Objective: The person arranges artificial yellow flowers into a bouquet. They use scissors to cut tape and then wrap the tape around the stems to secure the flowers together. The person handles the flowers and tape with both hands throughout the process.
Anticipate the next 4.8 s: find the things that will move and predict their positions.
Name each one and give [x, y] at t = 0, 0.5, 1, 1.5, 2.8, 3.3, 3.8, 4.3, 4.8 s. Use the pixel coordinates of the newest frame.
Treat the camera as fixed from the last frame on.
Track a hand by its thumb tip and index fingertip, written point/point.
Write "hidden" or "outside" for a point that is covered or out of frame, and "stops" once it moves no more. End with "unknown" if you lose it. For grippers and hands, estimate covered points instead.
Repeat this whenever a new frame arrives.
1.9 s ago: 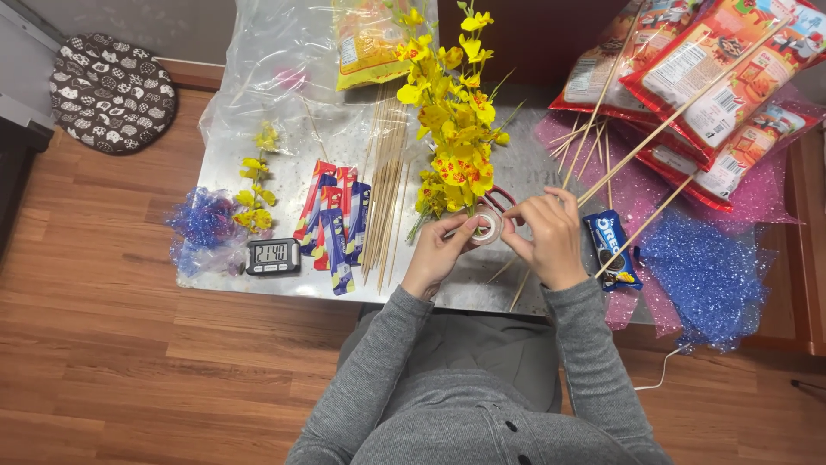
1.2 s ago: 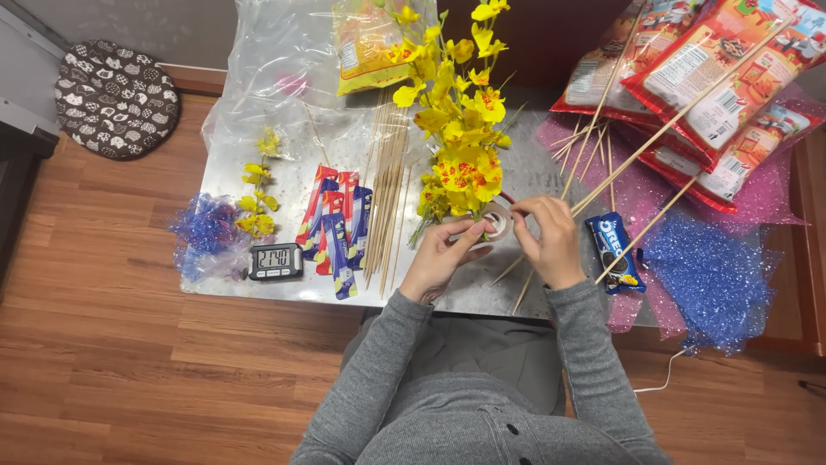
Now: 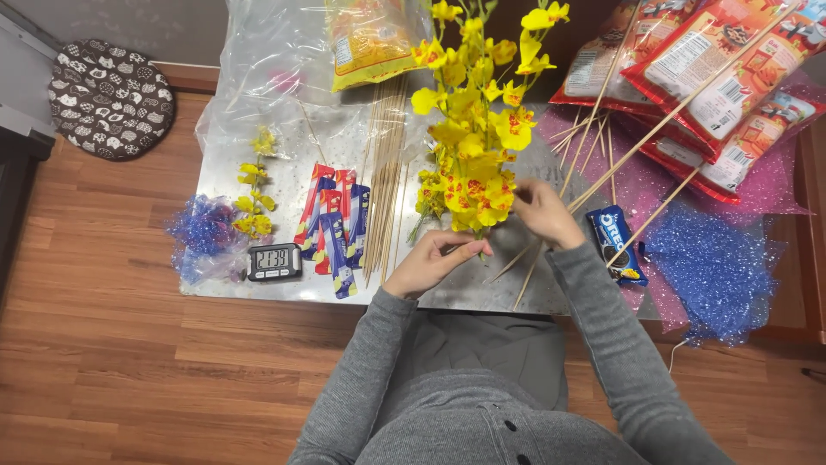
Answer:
bunch of yellow artificial orchids: [476, 129] [444, 124] [409, 118] [385, 113] [384, 108] [384, 110] [385, 108] [391, 110] [379, 108]
roll of clear tape: hidden [470, 241] [454, 235] [443, 236] [438, 229] [437, 231] stops
red-handled scissors: [489, 196] [489, 196] [489, 196] [486, 191] [560, 226] [553, 228] [554, 225] [544, 227] [542, 232]
left hand: [479, 247]/[489, 249] [464, 251]/[477, 267] [441, 241]/[450, 256] [415, 243]/[425, 256] [422, 231]/[432, 242] stops
right hand: [506, 200]/[501, 198] [528, 160]/[536, 154] [517, 186]/[526, 185] [497, 202]/[508, 202] [606, 253]/[607, 212] [602, 257]/[603, 216] [605, 255]/[605, 218] [591, 256]/[591, 225] [592, 263]/[593, 234]

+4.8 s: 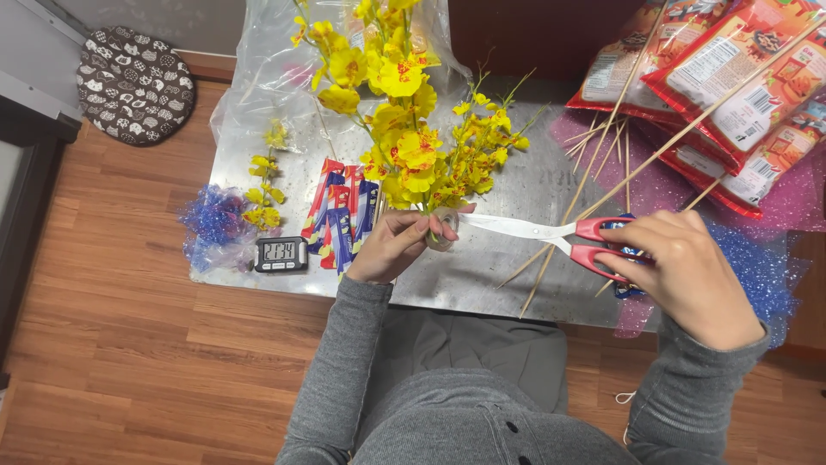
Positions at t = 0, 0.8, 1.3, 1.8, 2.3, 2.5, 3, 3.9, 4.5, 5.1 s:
bunch of yellow artificial orchids: [395, 101] [385, 102] [402, 101] [447, 102] [412, 94] [419, 89] [466, 101] [491, 101] [497, 99] [505, 109]
roll of clear tape: [443, 227] [445, 231] [458, 232] [482, 233] [533, 194] [524, 216] [520, 218] [511, 223] stops
red-handled scissors: [555, 234] [522, 214] [497, 228] [497, 243] stops
left hand: [428, 226]/[444, 234] [427, 224]/[439, 240] [430, 236]/[439, 249] [454, 229]/[465, 243] [445, 219]/[460, 231] [456, 216]/[463, 241] [466, 224]/[475, 245] [477, 212]/[490, 221] [483, 218]/[496, 223] [490, 228]/[506, 237]
right hand: [605, 268]/[608, 239] [523, 238]/[546, 231] [492, 250]/[509, 227] [495, 237]/[486, 217] [546, 185]/[546, 176] [534, 203]/[531, 201] [515, 217]/[496, 225] [491, 211]/[492, 205] [481, 214]/[486, 207] [484, 217]/[481, 225]

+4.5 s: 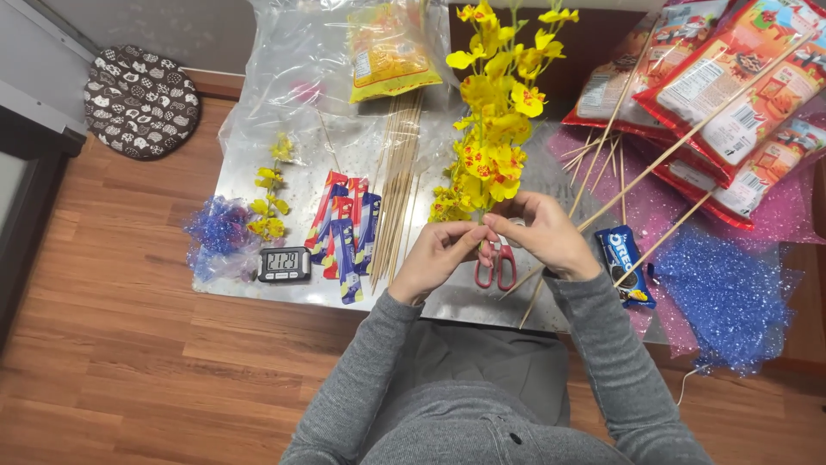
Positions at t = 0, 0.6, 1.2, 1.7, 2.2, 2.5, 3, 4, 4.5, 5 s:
bunch of yellow artificial orchids: [497, 114] [505, 122] [517, 126] [534, 123] [531, 108] [531, 109] [531, 109] [527, 111] [531, 112] [533, 114]
left hand: [484, 228]/[496, 233] [491, 237]/[507, 246] [499, 239]/[512, 255] [494, 237]/[504, 258] [474, 223]/[490, 240] [464, 211]/[481, 229] [475, 213]/[477, 236] [463, 207]/[477, 229] [467, 210]/[482, 233] [470, 214]/[486, 236]
right hand: [482, 223]/[487, 217] [485, 226]/[482, 234] [505, 231]/[493, 235] [503, 236]/[488, 229] [477, 205]/[486, 212] [483, 203]/[482, 210] [488, 203]/[491, 213] [490, 207]/[489, 213] [483, 208]/[489, 212] [481, 202]/[481, 211]

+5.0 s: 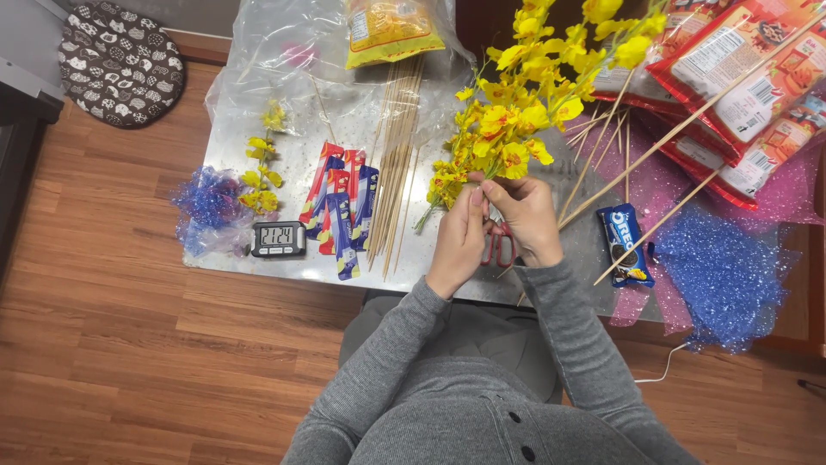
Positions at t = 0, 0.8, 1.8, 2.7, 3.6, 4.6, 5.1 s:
bunch of yellow artificial orchids: [542, 88] [541, 89] [543, 82] [545, 77] [559, 84] [566, 70] [554, 76]
left hand: [473, 194]/[488, 217] [486, 203]/[485, 214] [475, 193]/[481, 225] [475, 202]/[477, 196] [486, 193]/[494, 220] [480, 194]/[502, 217] [475, 196]/[480, 233]
right hand: [484, 181]/[484, 190] [486, 184]/[484, 186] [488, 188]/[488, 199] [478, 184]/[485, 183] [497, 192]/[500, 190] [492, 176]/[500, 198] [486, 195]/[494, 200]

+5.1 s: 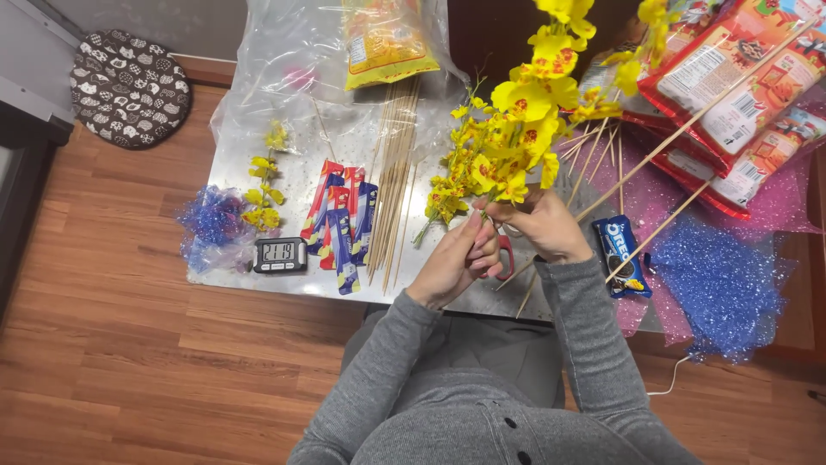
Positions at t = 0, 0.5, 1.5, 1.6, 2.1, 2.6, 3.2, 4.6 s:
bunch of yellow artificial orchids: [545, 96] [556, 96] [537, 90] [531, 90] [538, 90] [532, 87] [527, 83] [497, 100]
left hand: [472, 210]/[477, 245] [463, 195]/[482, 221] [468, 190]/[471, 230] [469, 189]/[477, 228] [467, 199]/[482, 226] [468, 199]/[475, 231] [467, 197]/[496, 211] [490, 213]/[483, 202]
right hand: [482, 208]/[490, 214] [480, 196]/[480, 210] [483, 195]/[490, 205] [479, 193]/[486, 202] [476, 191]/[479, 207] [484, 201]/[480, 205] [486, 192]/[491, 198] [485, 222]/[495, 230]

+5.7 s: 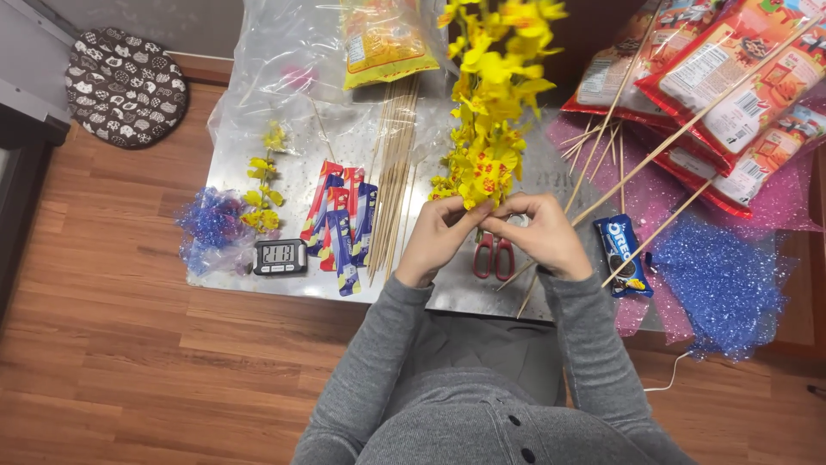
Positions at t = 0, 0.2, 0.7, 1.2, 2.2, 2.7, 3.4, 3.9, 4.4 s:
bunch of yellow artificial orchids: [494, 98] [480, 104] [482, 100] [506, 102] [477, 105] [504, 102] [478, 112] [498, 119] [490, 122]
left hand: [489, 209]/[492, 215] [479, 202]/[491, 210] [489, 203]/[481, 204] [471, 199]/[487, 194] [488, 208]/[472, 197] [475, 202]/[483, 194] [477, 175]/[447, 145] [460, 160]/[468, 155] [486, 165]/[473, 153]
right hand: [485, 225]/[490, 226] [484, 224]/[482, 227] [476, 224]/[486, 225] [478, 226]/[480, 224] [473, 224]/[482, 219] [478, 227]/[486, 231] [475, 226]/[483, 231] [472, 235]/[484, 244] [475, 238]/[486, 248]

